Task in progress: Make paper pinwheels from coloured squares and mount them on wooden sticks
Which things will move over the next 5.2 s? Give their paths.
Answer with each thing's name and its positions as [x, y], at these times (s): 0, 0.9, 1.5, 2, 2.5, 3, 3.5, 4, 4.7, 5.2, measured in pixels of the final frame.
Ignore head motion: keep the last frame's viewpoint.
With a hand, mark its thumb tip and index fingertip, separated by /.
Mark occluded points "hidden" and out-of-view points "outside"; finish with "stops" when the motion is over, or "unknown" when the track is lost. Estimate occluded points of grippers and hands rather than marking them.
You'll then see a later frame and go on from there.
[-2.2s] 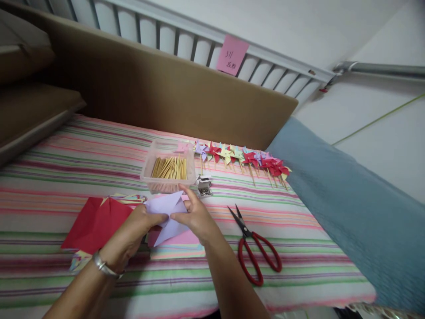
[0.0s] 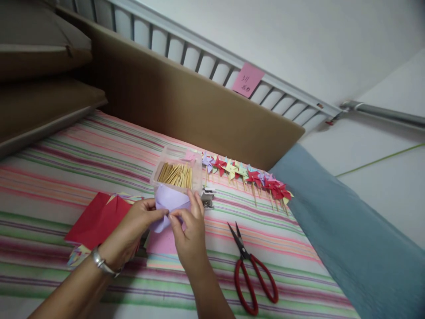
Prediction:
lavender paper pinwheel: [169, 209] [167, 205] [171, 209] [171, 212] [172, 213] [176, 228] [183, 227] [180, 213] [160, 200] [162, 202]
left hand: [172, 210]/[174, 206] [169, 206]/[169, 203] [174, 213]/[174, 210] [175, 215]/[173, 214] [174, 216]/[173, 214] [176, 233]/[180, 231] [181, 226]/[182, 217] [184, 212]/[185, 207] [163, 199]/[160, 197] [166, 201]/[164, 198]
right hand: [172, 217]/[168, 219] [168, 219]/[166, 221] [173, 214]/[172, 220] [172, 216]/[173, 220] [174, 216]/[174, 221] [180, 230]/[181, 201] [185, 228]/[184, 201] [182, 212]/[188, 196] [182, 216]/[177, 206] [174, 220]/[167, 221]

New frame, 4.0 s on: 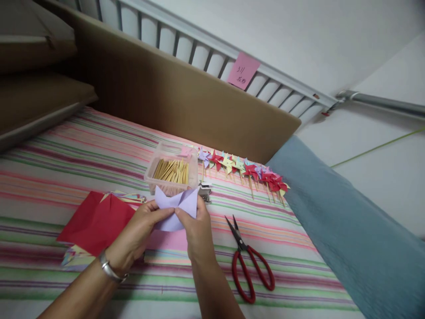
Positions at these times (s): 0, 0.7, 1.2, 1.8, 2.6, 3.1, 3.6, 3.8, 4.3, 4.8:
lavender paper pinwheel: [175, 209] [154, 196] [156, 199] [168, 207] [169, 209] [173, 224] [180, 210] [179, 211] [173, 211] [153, 198]
left hand: [179, 208]/[180, 203] [156, 195]/[154, 193] [160, 197]/[158, 195] [172, 208]/[172, 205] [174, 211]/[172, 208] [175, 229]/[176, 230] [176, 205]/[176, 197] [183, 211]/[183, 205] [177, 209]/[177, 204] [157, 196]/[154, 193]
right hand: [177, 208]/[183, 192] [177, 211]/[171, 202] [169, 216]/[162, 217] [173, 210]/[170, 213] [175, 212]/[172, 215] [179, 228]/[172, 200] [184, 212]/[186, 195] [182, 209]/[186, 194] [175, 210]/[180, 198] [177, 215]/[169, 204]

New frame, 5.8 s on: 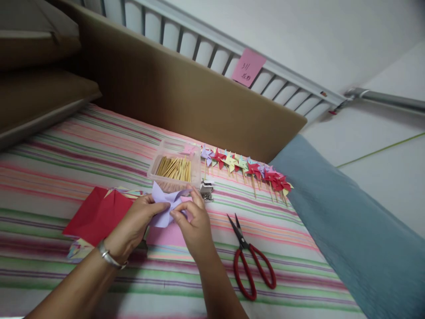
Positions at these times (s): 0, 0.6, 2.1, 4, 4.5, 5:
right hand: [173, 210]/[172, 212] [179, 207]/[176, 210] [178, 209]/[177, 206] [204, 201]/[200, 205] [214, 198]/[209, 199] [201, 194]/[204, 195]

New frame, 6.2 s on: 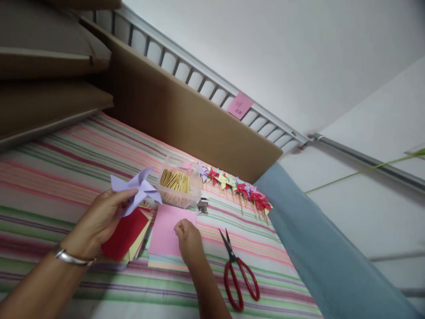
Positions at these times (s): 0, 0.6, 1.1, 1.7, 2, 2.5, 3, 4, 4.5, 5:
lavender paper pinwheel: [139, 190] [143, 190] [145, 190] [149, 193] [148, 192] [148, 192] [149, 193] [152, 194] [153, 195] [157, 199]
small metal thumbtack: hidden [171, 237] [172, 236] [173, 235] hidden hidden hidden [178, 232] stops
right hand: [180, 227]/[175, 231] [179, 231]/[173, 237] [173, 236]/[167, 237] [180, 230]/[172, 233] [176, 236]/[169, 236] [175, 233]/[168, 234] [179, 230]/[170, 232] [181, 234]/[175, 230] [183, 228]/[178, 232] [179, 231]/[173, 235]

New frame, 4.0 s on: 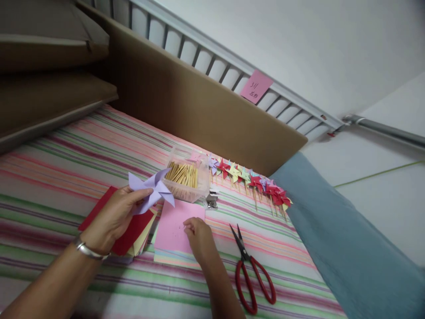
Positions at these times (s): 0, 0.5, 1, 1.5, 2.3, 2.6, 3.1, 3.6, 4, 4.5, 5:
lavender paper pinwheel: [154, 190] [156, 190] [160, 195] [162, 197] [159, 194] [160, 196] [160, 196] [162, 198] [162, 199] [184, 212] [184, 215]
small metal thumbtack: [185, 229] [183, 228] [183, 228] [183, 228] [183, 228] [183, 228] [183, 229] [184, 231] [188, 228] [197, 222] [192, 220]
left hand: [157, 191]/[157, 192] [158, 191]/[157, 192] [162, 195]/[160, 197] [166, 197]/[162, 197] [164, 194]/[161, 196] [162, 196]/[160, 197] [163, 196]/[161, 198] [166, 198]/[162, 198] [165, 199]/[161, 200] [190, 212]/[188, 206] [194, 215]/[193, 209]
right hand: [189, 230]/[182, 225] [191, 224]/[186, 227] [187, 227]/[181, 230] [188, 223]/[184, 227] [188, 230]/[182, 230] [191, 230]/[184, 228] [183, 230]/[177, 231] [184, 234]/[176, 229] [188, 230]/[181, 233] [193, 221]/[189, 223] [192, 220]/[188, 222]

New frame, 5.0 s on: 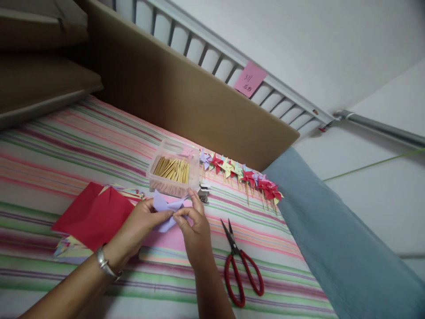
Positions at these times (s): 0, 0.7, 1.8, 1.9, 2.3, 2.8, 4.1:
lavender paper pinwheel: [169, 211] [171, 211] [172, 216] stops
small metal thumbtack: [173, 215] [174, 216] [175, 217] [176, 217] hidden hidden [181, 209]
right hand: [177, 216]/[173, 217] [178, 216]/[174, 219] [178, 218]/[179, 220] [179, 218]/[180, 220] [180, 218]/[182, 221] [180, 218]/[182, 221] [180, 218]/[181, 209]

